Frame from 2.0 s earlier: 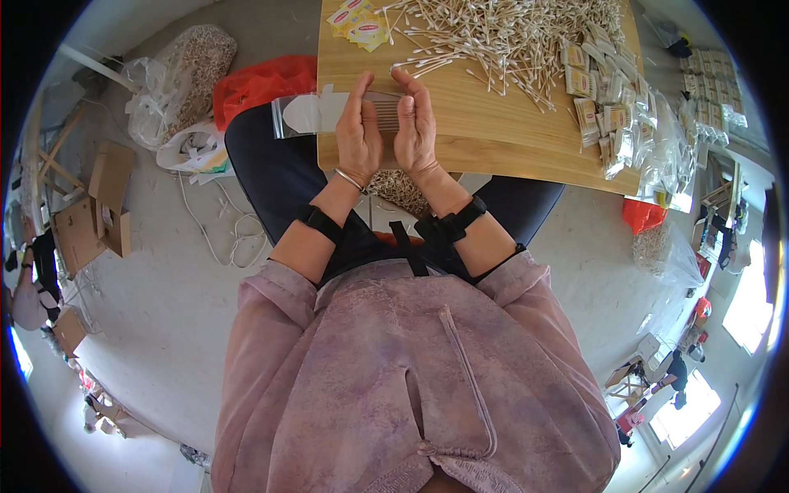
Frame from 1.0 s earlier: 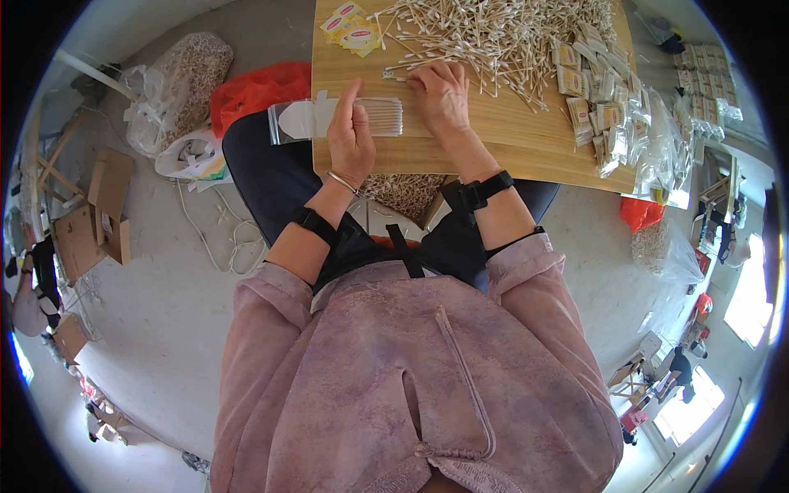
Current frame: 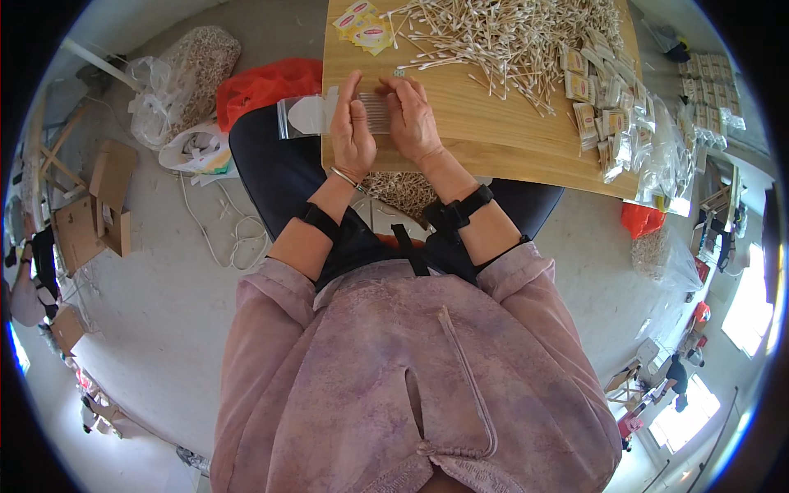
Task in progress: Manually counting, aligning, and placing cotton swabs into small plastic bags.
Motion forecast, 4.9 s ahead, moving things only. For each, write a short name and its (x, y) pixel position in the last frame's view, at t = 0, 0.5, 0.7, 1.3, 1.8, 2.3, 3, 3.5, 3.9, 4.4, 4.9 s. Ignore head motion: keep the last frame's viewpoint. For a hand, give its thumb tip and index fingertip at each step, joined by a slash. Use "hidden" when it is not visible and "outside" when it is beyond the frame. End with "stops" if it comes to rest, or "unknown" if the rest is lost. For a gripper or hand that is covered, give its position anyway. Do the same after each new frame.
left hand: (357, 100)/(356, 75) (361, 99)/(366, 79) (355, 97)/(365, 80) (377, 130)/(375, 110) (394, 155)/(386, 122) (398, 153)/(380, 117) (397, 137)/(377, 108) (390, 130)/(378, 96) (381, 124)/(373, 92) (380, 121)/(373, 86) (377, 122)/(372, 94)
right hand: (393, 96)/(383, 80) (416, 87)/(402, 72) (393, 107)/(413, 72) (375, 134)/(393, 89) (383, 131)/(391, 88) (378, 131)/(391, 87) (379, 132)/(391, 88) (378, 131)/(391, 88) (380, 131)/(392, 89) (377, 132)/(390, 88) (374, 140)/(389, 95)

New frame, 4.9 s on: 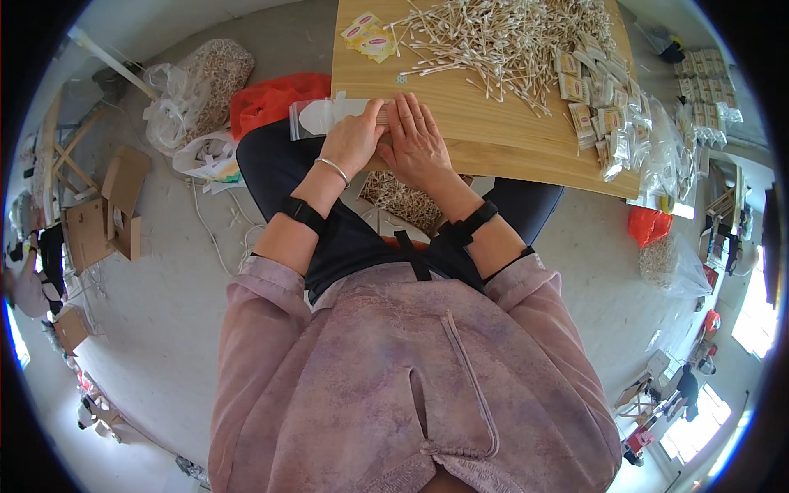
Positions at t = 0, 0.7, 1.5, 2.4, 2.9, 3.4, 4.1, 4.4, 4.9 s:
bunch of aligned cotton swabs: (383, 116) (375, 118) (365, 118) (366, 117) (357, 121) (350, 120) (348, 116) (340, 118) (336, 117)
small clear plastic bag: (311, 118) (311, 118) (311, 118) (322, 117) stops
left hand: (382, 128)/(378, 102) (357, 102)/(359, 80) (346, 99)/(351, 79) (330, 131)/(327, 82) (327, 138)/(333, 96) (328, 137)/(335, 96) (330, 136)/(335, 89) (331, 136)/(336, 88) (317, 105)/(331, 102)
right hand: (380, 145)/(394, 103) (369, 148)/(389, 106) (359, 142)/(380, 101) (362, 141)/(380, 100) (351, 148)/(367, 103) (343, 143)/(359, 100) (345, 132)/(359, 94) (336, 135)/(353, 96) (327, 135)/(356, 94)

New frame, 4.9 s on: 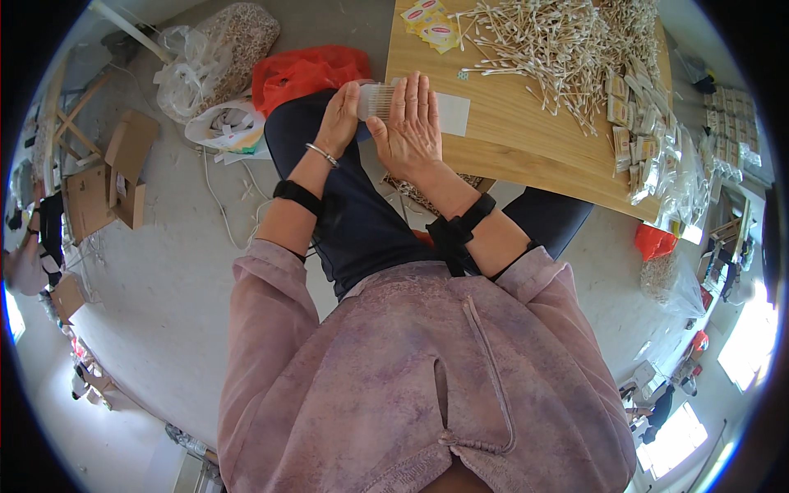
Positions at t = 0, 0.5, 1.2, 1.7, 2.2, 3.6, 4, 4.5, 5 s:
left hand: (360, 86)/(372, 84) (368, 87)/(376, 94) (362, 80)/(373, 97) (366, 79)/(370, 98) (369, 79)/(371, 95) (357, 75)/(343, 75) (452, 128)/(458, 103) (461, 131)/(465, 97) (455, 120)/(459, 105)
right hand: (369, 121)/(404, 80) (355, 124)/(391, 81) (350, 131)/(388, 81) (373, 147)/(406, 95) (371, 144)/(410, 94) (447, 86)/(461, 54) (501, 99)/(510, 73) (485, 129)/(488, 102) (517, 117)/(524, 97)

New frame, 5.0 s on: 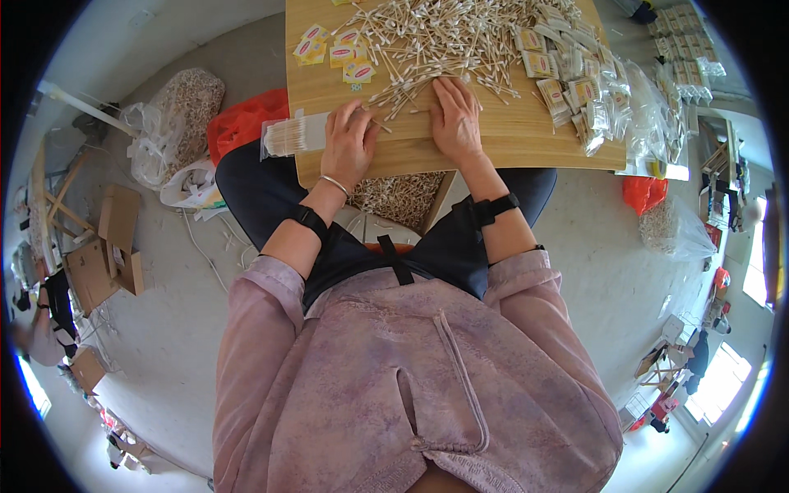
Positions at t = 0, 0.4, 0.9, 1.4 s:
right hand: (435, 108)/(435, 85) (409, 114)/(410, 99) (391, 134)/(389, 129) (401, 159)/(400, 155)

